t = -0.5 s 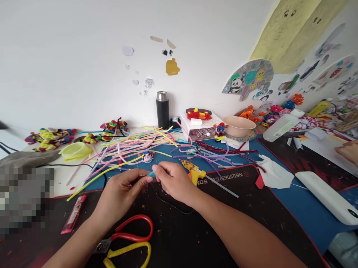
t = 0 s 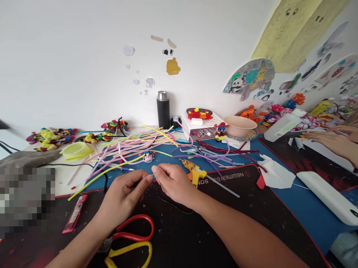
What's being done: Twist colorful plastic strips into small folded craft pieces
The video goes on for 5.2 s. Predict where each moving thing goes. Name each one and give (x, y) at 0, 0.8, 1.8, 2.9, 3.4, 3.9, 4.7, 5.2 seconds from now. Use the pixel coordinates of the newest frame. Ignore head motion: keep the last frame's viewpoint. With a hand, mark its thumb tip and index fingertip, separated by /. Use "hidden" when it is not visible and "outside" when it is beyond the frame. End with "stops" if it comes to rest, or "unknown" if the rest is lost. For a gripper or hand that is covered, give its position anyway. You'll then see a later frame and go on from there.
left hand: (153, 175)/(146, 191) (145, 162)/(144, 179) (144, 163)/(150, 163) (140, 164)/(148, 169) (141, 164)/(149, 165) (152, 176)/(151, 178) (156, 173)/(152, 187) (156, 176)/(153, 187)

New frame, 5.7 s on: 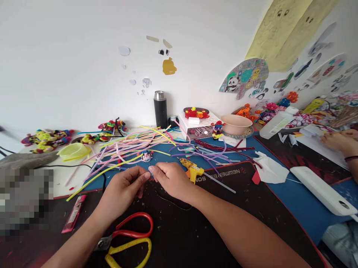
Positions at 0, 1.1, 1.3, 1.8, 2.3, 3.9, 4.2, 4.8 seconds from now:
left hand: (155, 171)/(145, 187) (151, 171)/(140, 185) (153, 170)/(142, 185) (151, 178)/(152, 180) (155, 173)/(146, 189) unknown
right hand: (148, 167)/(158, 181) (149, 165)/(159, 181) (150, 164)/(159, 180) (149, 167)/(159, 182) (149, 167)/(159, 181) (166, 143)/(166, 162) stops

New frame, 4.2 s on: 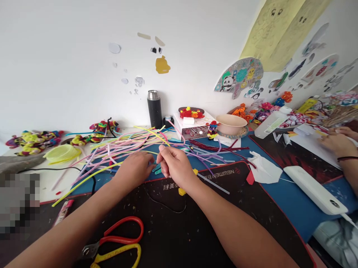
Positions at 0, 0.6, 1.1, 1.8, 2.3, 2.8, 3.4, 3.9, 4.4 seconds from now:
left hand: (154, 163)/(153, 168) (157, 164)/(158, 172) (128, 147)/(126, 147) (132, 140)/(133, 141) (139, 135)/(137, 130) unknown
right hand: (158, 143)/(159, 163) (157, 144)/(158, 164) (159, 142)/(159, 163) (126, 191)/(144, 198) (117, 202)/(138, 202) (109, 209)/(133, 202) (109, 211)/(132, 203) (109, 216)/(130, 204) (109, 217)/(130, 206)

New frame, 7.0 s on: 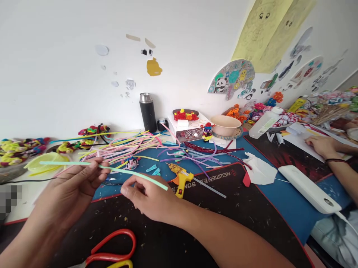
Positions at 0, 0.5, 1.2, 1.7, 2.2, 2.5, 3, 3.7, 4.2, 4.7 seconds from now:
mint green pipe cleaner: (107, 168) (119, 177) (125, 186) (117, 190) (117, 189) (117, 190) (124, 209) (127, 219) (128, 220) (130, 222)
left hand: (102, 166)/(99, 159) (112, 173)/(111, 171) (117, 173)/(123, 174) (117, 179)/(115, 186) (121, 181)/(122, 186) (122, 182)/(120, 189) (133, 203)/(129, 208) (137, 208)/(129, 219) (138, 212)/(130, 219) (133, 202)/(136, 211)
right hand: (117, 194)/(122, 195) (130, 174)/(132, 180) (130, 172)/(137, 182) (112, 203)/(130, 207) (111, 207)/(127, 213) (111, 208)/(128, 214) (125, 179)/(131, 183) (124, 181)/(129, 187) (119, 184)/(128, 189) (119, 182)/(131, 188)

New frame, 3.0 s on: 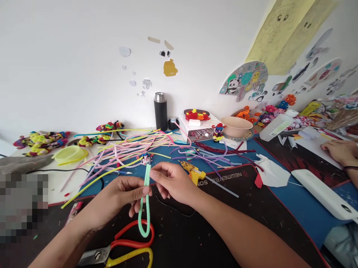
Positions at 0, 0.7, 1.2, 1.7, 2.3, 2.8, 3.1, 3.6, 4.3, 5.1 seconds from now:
mint green pipe cleaner: (146, 199) (150, 209) (150, 210) (153, 211) (156, 217) (146, 195) (128, 170) (128, 171) (128, 171) (123, 168)
left hand: (155, 194)/(149, 199) (159, 199)/(150, 209) (160, 203)/(151, 209) (157, 193)/(157, 202) (153, 190)/(158, 195) (147, 181)/(145, 184) (126, 165)/(124, 165) (128, 166)/(125, 165) (129, 165)/(126, 164) (123, 164)/(119, 162)
right hand: (147, 172)/(150, 177) (146, 173)/(148, 180) (143, 176)/(148, 182) (144, 174)/(151, 181) (144, 176)/(151, 182) (149, 168)/(147, 178) (148, 168)/(143, 185) (145, 172)/(139, 196) (143, 179)/(147, 194) (144, 178)/(150, 194)

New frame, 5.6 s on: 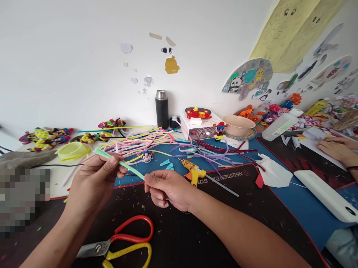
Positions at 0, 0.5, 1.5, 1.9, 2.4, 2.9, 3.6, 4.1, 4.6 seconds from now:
left hand: (126, 160)/(121, 158) (126, 160)/(120, 158) (122, 160)/(120, 159) (123, 161)/(120, 158) (121, 161)/(119, 159) (124, 159)/(122, 160) (126, 159)/(126, 161) (125, 161)/(129, 162) (130, 165)/(129, 164)
right hand: (143, 176)/(148, 191) (142, 176)/(149, 191) (144, 177)/(148, 193) (142, 180)/(147, 193) (141, 179)/(148, 193) (147, 171)/(155, 188) (146, 169)/(157, 186) (145, 171)/(160, 185) (147, 169)/(159, 183)

